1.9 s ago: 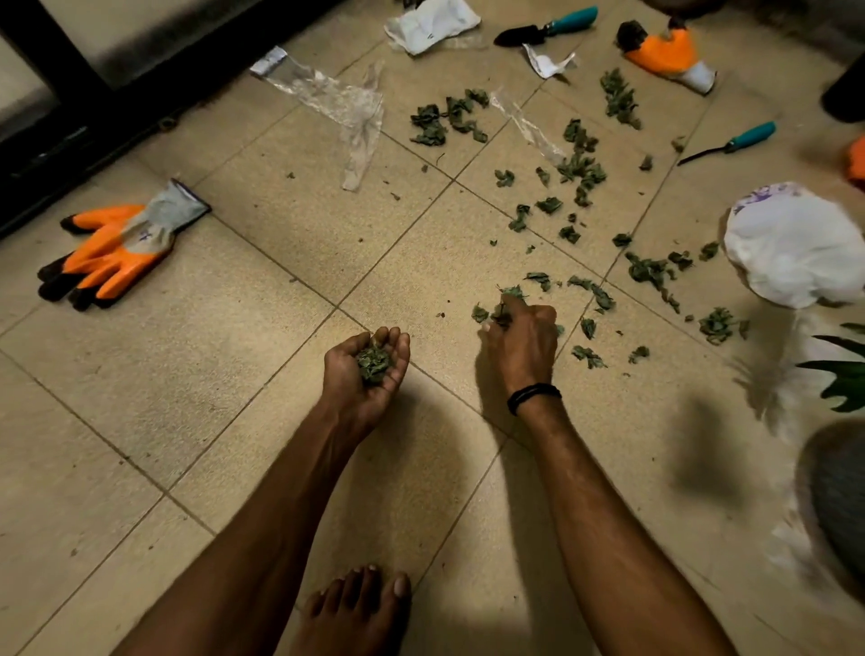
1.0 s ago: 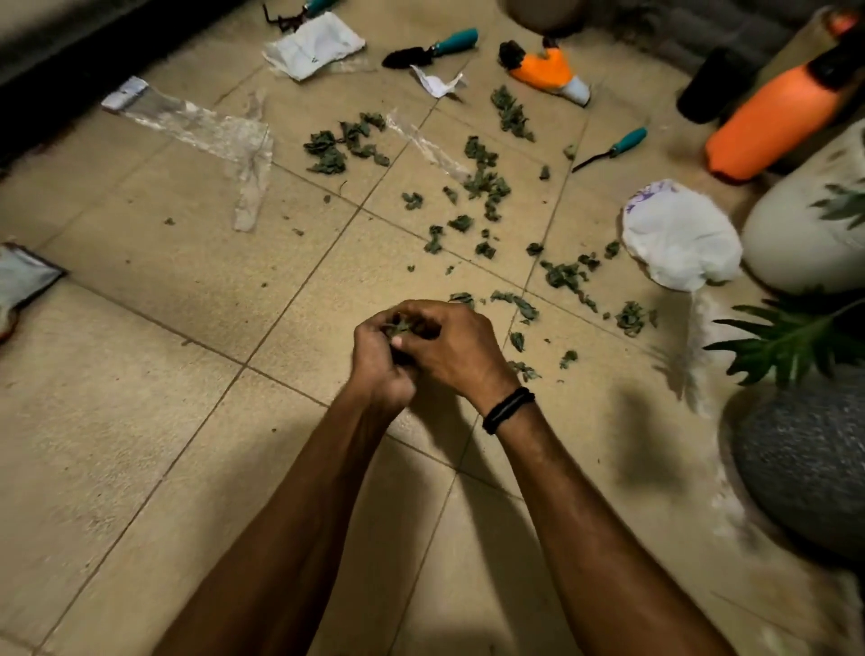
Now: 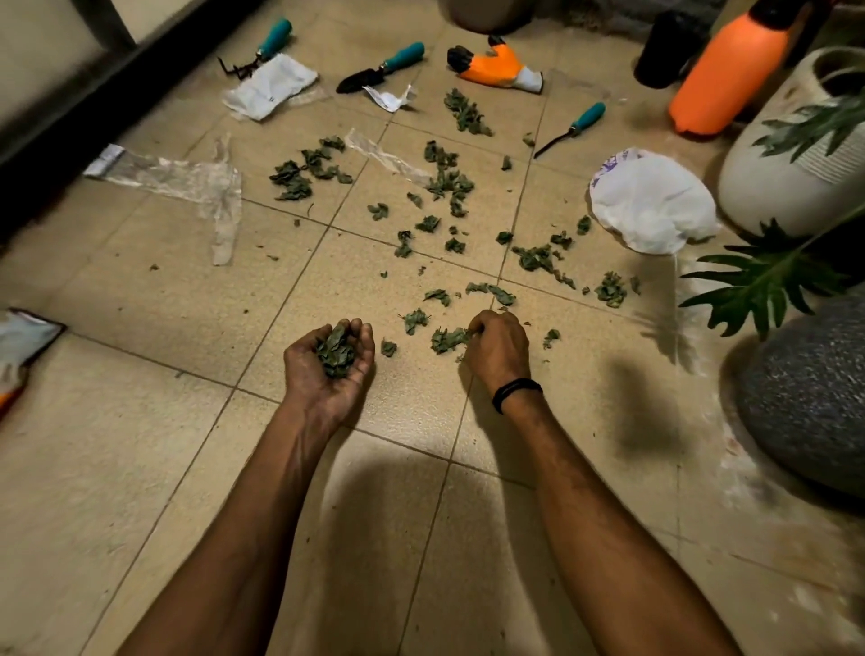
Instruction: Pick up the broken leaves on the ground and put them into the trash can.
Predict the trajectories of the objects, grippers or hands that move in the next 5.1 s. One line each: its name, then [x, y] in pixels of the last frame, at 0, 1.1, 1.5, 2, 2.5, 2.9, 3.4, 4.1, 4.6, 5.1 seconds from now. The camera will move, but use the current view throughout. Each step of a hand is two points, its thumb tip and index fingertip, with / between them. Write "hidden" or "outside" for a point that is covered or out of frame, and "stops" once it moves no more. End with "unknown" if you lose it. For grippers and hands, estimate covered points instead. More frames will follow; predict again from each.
handful of broken green leaves: [335, 350] [343, 360] [339, 357] [320, 362] [358, 360] [366, 360] [360, 358] [370, 357] [351, 350] outside
thin strip of green leaves: [492, 292] [492, 292] [492, 292] [492, 292] [492, 292] [492, 292] [465, 286] [477, 284] [404, 302] [208, 352]
left hand: [337, 331]/[352, 323] [356, 346]/[371, 329] [341, 342]/[353, 328] [324, 349]/[336, 334] [357, 346]/[365, 331] [367, 343]/[378, 330] [363, 341]/[373, 331] [373, 338]/[385, 329] [354, 334]/[367, 324] outside
right hand: [477, 342]/[469, 326] [361, 357]/[342, 343] [434, 306]/[440, 279] [389, 348]/[389, 351] [565, 336]/[563, 337] [537, 314]/[523, 320] [466, 285]/[472, 290] [473, 285]/[469, 280] [448, 296]/[444, 298] [182, 348]/[184, 349]

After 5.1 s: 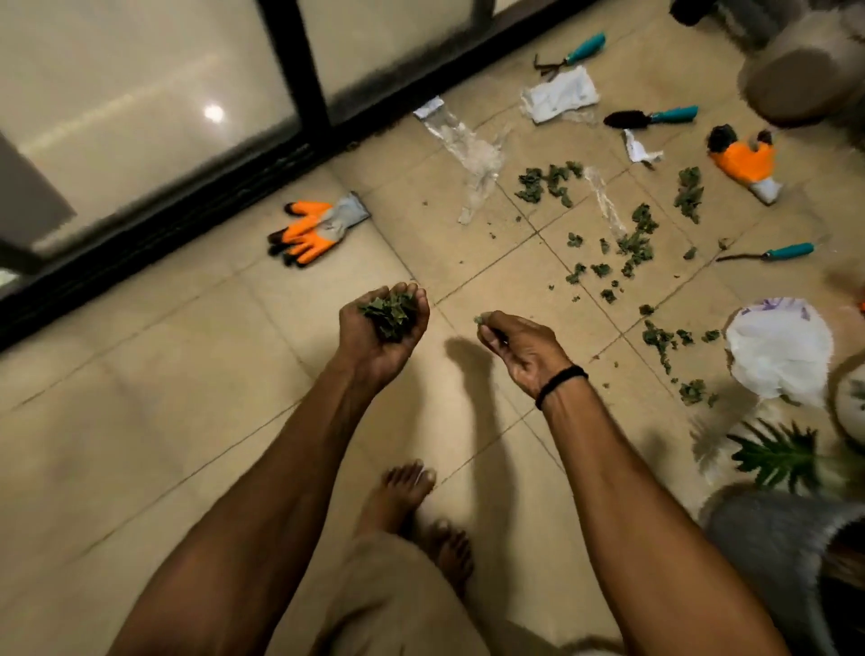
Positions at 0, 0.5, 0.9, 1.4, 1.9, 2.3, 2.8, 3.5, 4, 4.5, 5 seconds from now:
handful of broken green leaves: [388, 314] outside outside outside outside hidden hidden hidden hidden hidden hidden
thin strip of green leaves: [482, 322] outside outside outside hidden hidden hidden hidden hidden hidden hidden
round clump of green leaves: [692, 392] [692, 392] [692, 392] [692, 392] [692, 392] [692, 392] [692, 392] [692, 392] [683, 398] [704, 393] [718, 357]
left hand: [393, 297]/[405, 291] outside outside outside outside [42, 456]/[69, 453] [593, 329]/[589, 339] [688, 315]/[680, 314] [659, 359]/[678, 338] [671, 344]/[663, 342] [680, 350]/[696, 341]
right hand: [482, 321]/[482, 321] outside outside outside outside [203, 446]/[199, 443] [651, 386]/[669, 379] [712, 390]/[699, 393] [686, 394]/[690, 397] [703, 387]/[710, 386] [724, 355]/[729, 348]

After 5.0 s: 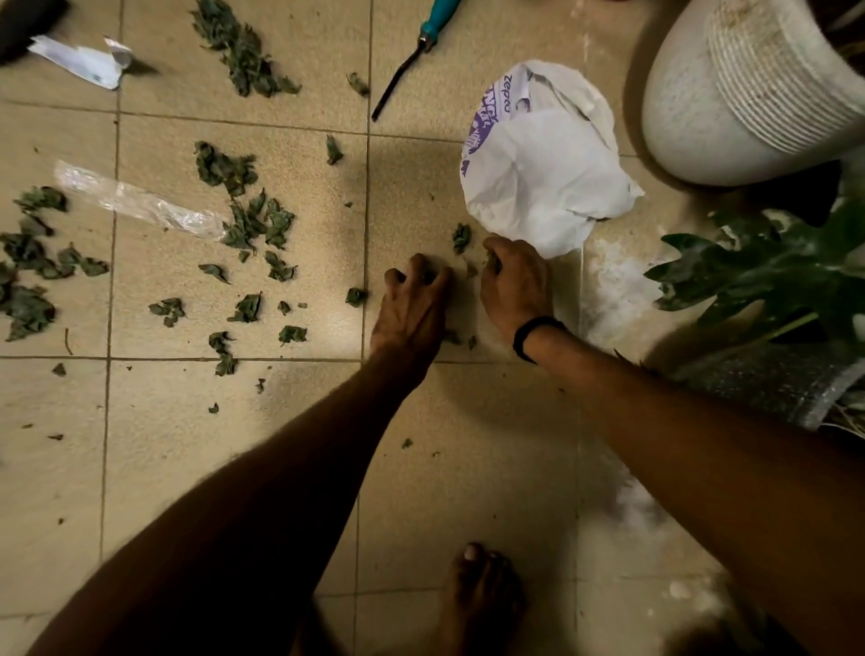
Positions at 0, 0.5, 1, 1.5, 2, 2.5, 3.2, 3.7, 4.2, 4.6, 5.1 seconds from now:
long clump of green leaves: hidden hidden hidden hidden hidden hidden [163, 481] hidden hidden hidden outside
round clump of green leaves: [492, 260] [471, 291] [448, 325] [472, 345] [480, 345] [516, 348] [338, 456] hidden hidden hidden hidden
left hand: [441, 306]/[448, 273] [389, 323]/[392, 307] [361, 308]/[365, 297] [374, 362]/[386, 325] [376, 368]/[387, 340] [349, 390]/[352, 378] [147, 487]/[154, 464] unknown
right hand: [492, 262]/[491, 238] [450, 281]/[448, 275] [448, 322]/[446, 299] [465, 342]/[465, 331] [468, 357]/[464, 356] [508, 342]/[514, 335] [323, 466]/[320, 465] unknown

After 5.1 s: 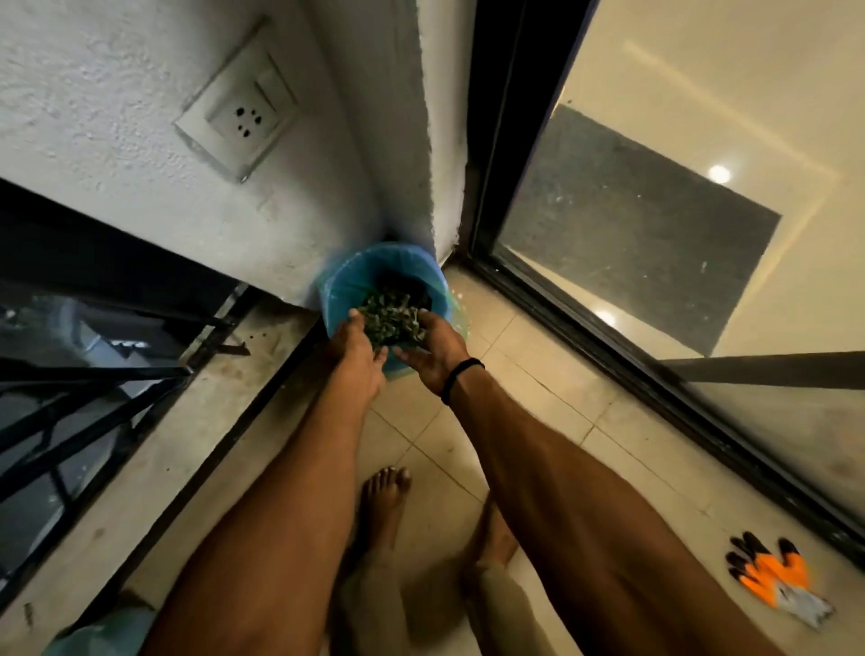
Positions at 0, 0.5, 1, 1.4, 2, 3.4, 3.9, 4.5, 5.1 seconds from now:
left hand: [357, 312]/[360, 322] [389, 320]/[401, 328] [682, 583]/[678, 587] outside outside outside outside outside [425, 436]/[431, 437]
right hand: [418, 317]/[414, 315] [462, 349]/[463, 344] outside outside outside outside outside outside [501, 476]/[501, 469]

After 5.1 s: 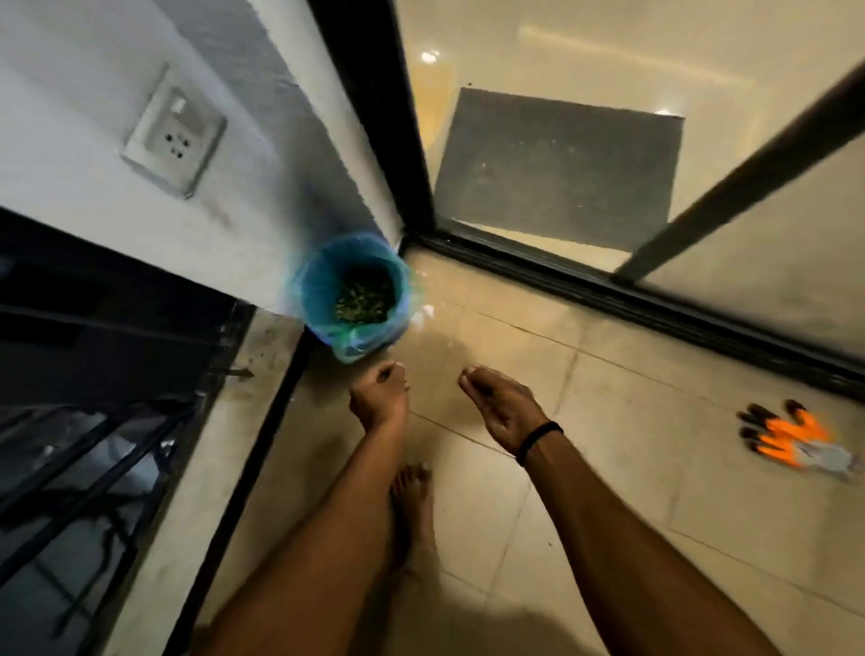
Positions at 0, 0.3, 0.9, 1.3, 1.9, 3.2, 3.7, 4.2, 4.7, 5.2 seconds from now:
left hand: [400, 368]/[404, 366] [324, 313]/[323, 306] [346, 306]/[337, 294] [505, 382]/[494, 370] outside outside outside outside outside outside
right hand: [467, 376]/[467, 371] [365, 310]/[366, 303] [398, 296]/[397, 295] [587, 404]/[591, 406] outside outside outside outside outside outside

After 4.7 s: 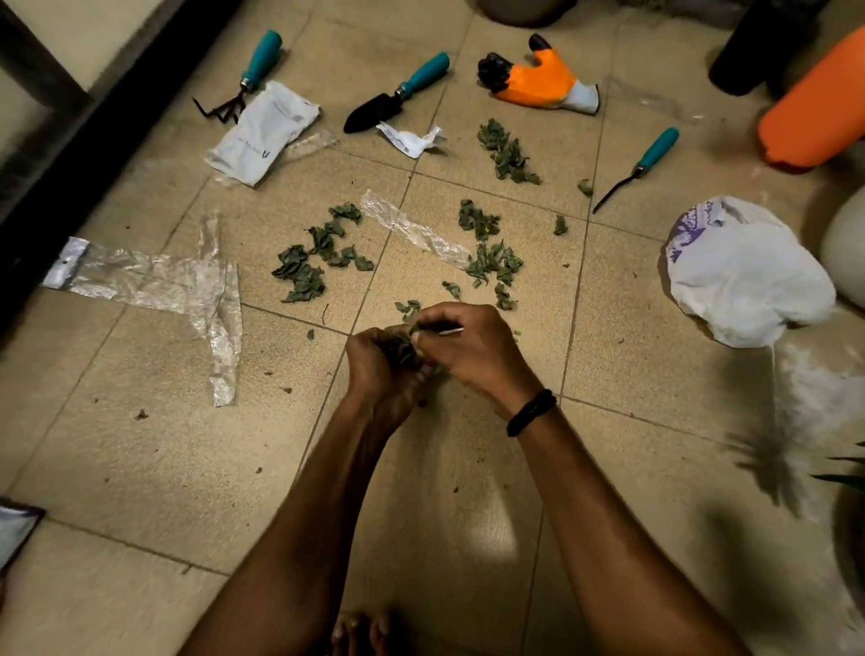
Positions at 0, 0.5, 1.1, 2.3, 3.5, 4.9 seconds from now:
large clump of green leaves: [493, 262] [490, 264] [484, 264] [487, 275] [471, 288] [341, 308]
dark clump of green leaves: [304, 284] [304, 284] [304, 284] [304, 284] [308, 279] [225, 311]
left hand: [390, 338]/[415, 330] [402, 310]/[416, 320] [411, 319]/[407, 314] [352, 289]/[357, 306] [337, 283]/[290, 269] [226, 297]/[211, 322]
right hand: [417, 338]/[409, 324] [488, 290]/[512, 253] [490, 264]/[495, 245] [485, 273]/[477, 279] [462, 284]/[462, 285] [309, 310]/[316, 307]

